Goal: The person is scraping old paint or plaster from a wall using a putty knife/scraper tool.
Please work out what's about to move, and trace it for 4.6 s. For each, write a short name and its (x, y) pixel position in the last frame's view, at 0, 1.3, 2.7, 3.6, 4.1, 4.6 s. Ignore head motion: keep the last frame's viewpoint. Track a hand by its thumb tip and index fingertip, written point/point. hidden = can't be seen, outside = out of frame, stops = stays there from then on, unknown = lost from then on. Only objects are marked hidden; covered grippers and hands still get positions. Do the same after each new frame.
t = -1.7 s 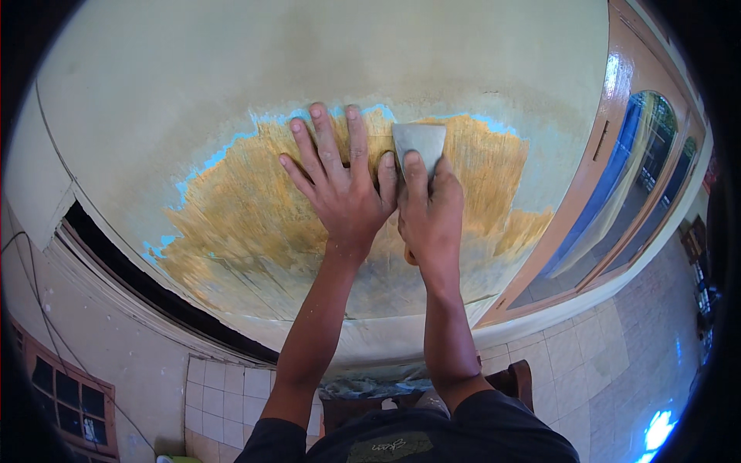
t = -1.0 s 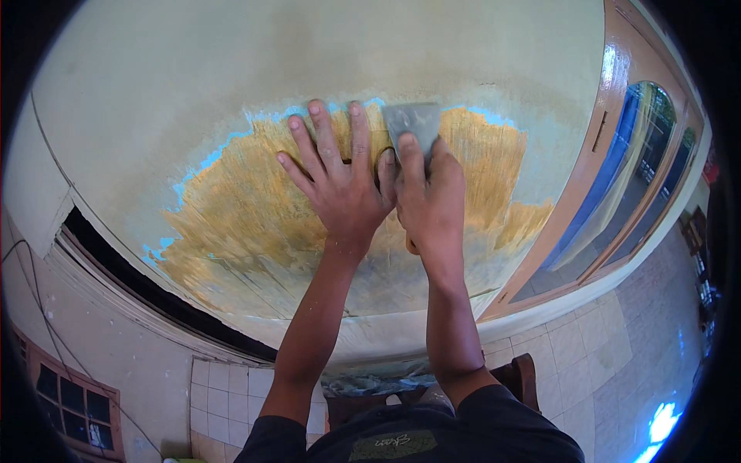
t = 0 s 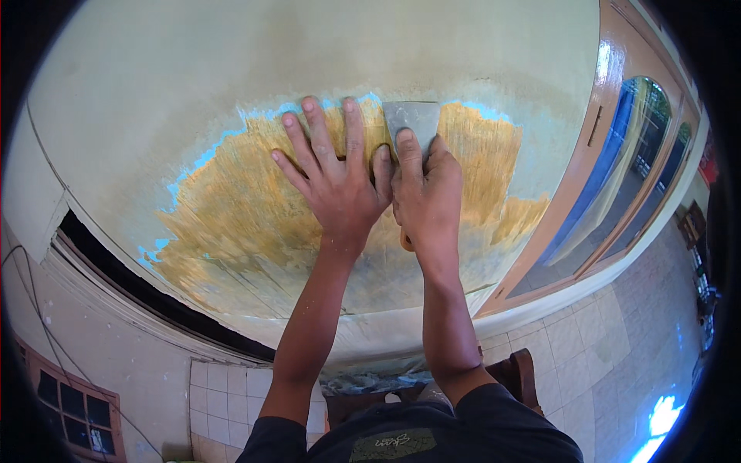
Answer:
metal putty knife with orange handle: (411, 156) (415, 162) (409, 155) (414, 149) (427, 165) (420, 160)
right hand: (404, 138)/(404, 160) (410, 142)/(408, 166) (402, 137)/(404, 162) (407, 133)/(410, 155) (423, 134)/(420, 154) (416, 137)/(411, 154)

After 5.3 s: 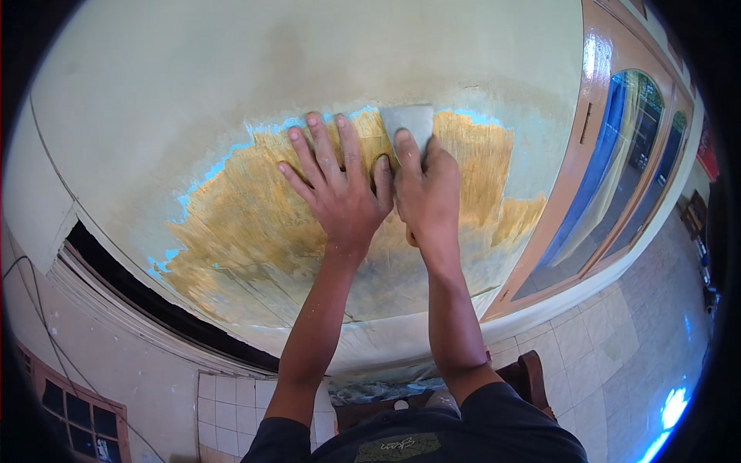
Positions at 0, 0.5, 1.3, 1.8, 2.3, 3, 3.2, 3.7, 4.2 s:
metal putty knife with orange handle: (410, 156) (420, 173) (395, 153) (414, 158) (433, 139) (429, 164) (415, 156) (404, 152) (407, 143)
right hand: (405, 138)/(405, 155) (411, 145)/(413, 168) (383, 132)/(389, 158) (403, 134)/(405, 157) (426, 124)/(424, 146) (431, 145)/(409, 160) (414, 134)/(403, 158) (405, 129)/(389, 159) (407, 126)/(386, 156)

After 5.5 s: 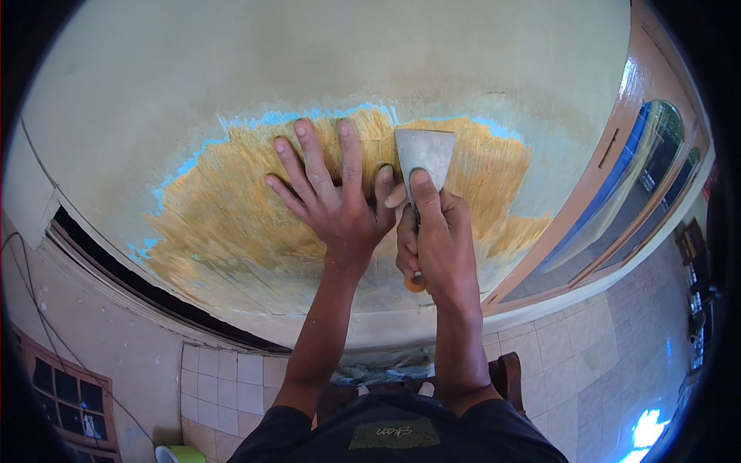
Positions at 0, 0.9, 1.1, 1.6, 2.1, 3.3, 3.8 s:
metal putty knife with orange handle: (421, 191) (423, 184) (422, 182) (422, 171) (430, 186) (437, 192) (431, 180)
right hand: (424, 160)/(393, 199) (425, 155)/(392, 197) (426, 158)/(391, 198) (426, 151)/(393, 189) (429, 155)/(397, 196) (439, 163)/(412, 209) (439, 155)/(408, 204)

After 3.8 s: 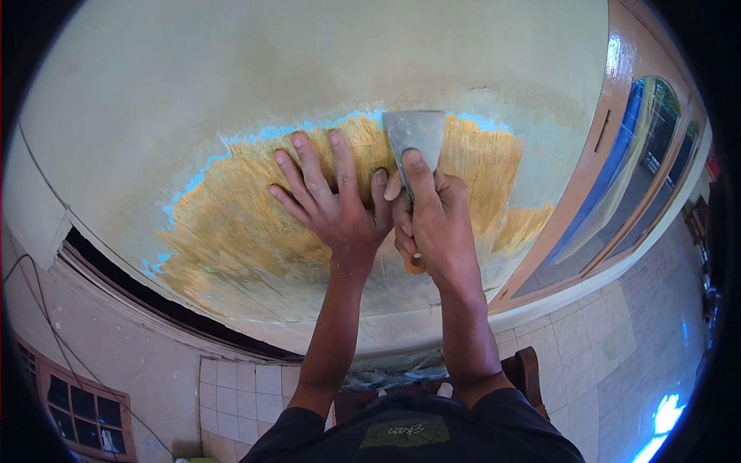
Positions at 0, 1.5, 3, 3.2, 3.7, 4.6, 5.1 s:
metal putty knife with orange handle: (415, 174) (432, 182) (436, 175) (432, 170) (441, 184) (432, 177) (428, 171)
right hand: (419, 150)/(396, 197) (430, 155)/(411, 202) (439, 153)/(418, 202) (437, 152)/(416, 197) (439, 158)/(420, 204) (431, 151)/(410, 196) (428, 152)/(410, 197)

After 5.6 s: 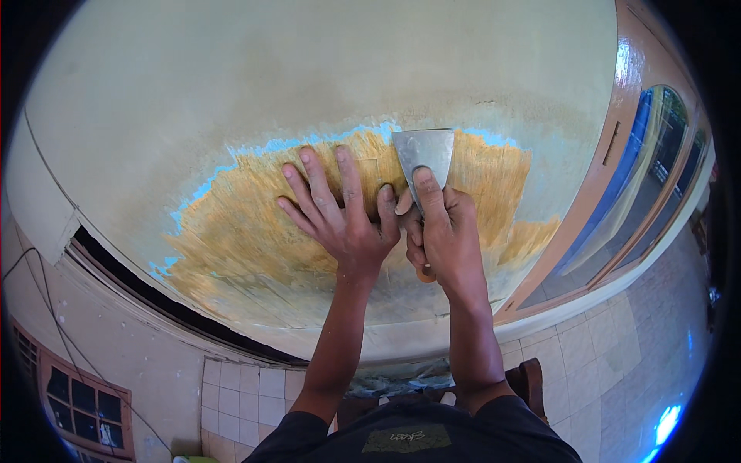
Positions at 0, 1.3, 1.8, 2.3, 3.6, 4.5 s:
metal putty knife with orange handle: (425, 188) (423, 193) (418, 190) (403, 184) (389, 190) (368, 208)
right hand: (428, 172)/(410, 215) (423, 172)/(407, 215) (417, 169)/(402, 212) (408, 166)/(388, 215) (387, 166)/(372, 212) (368, 182)/(361, 230)

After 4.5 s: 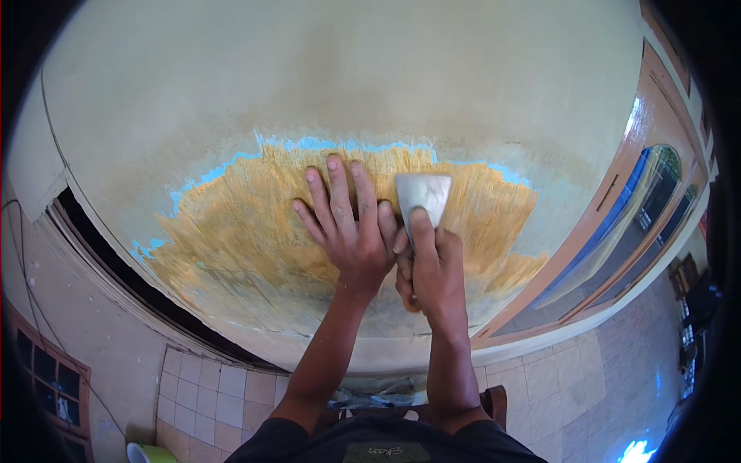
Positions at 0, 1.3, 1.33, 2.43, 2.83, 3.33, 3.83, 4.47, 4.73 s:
metal putty knife with orange handle: (419, 227) (467, 245) (469, 233) (479, 224) (472, 210) (478, 218) stops
left hand: (386, 201)/(354, 163) (423, 212)/(388, 169) (424, 212)/(389, 169) unknown
right hand: (425, 203)/(406, 247) (478, 214)/(451, 256) (479, 209)/(452, 250) (484, 206)/(449, 231) (481, 195)/(442, 222) (482, 200)/(447, 227) stops

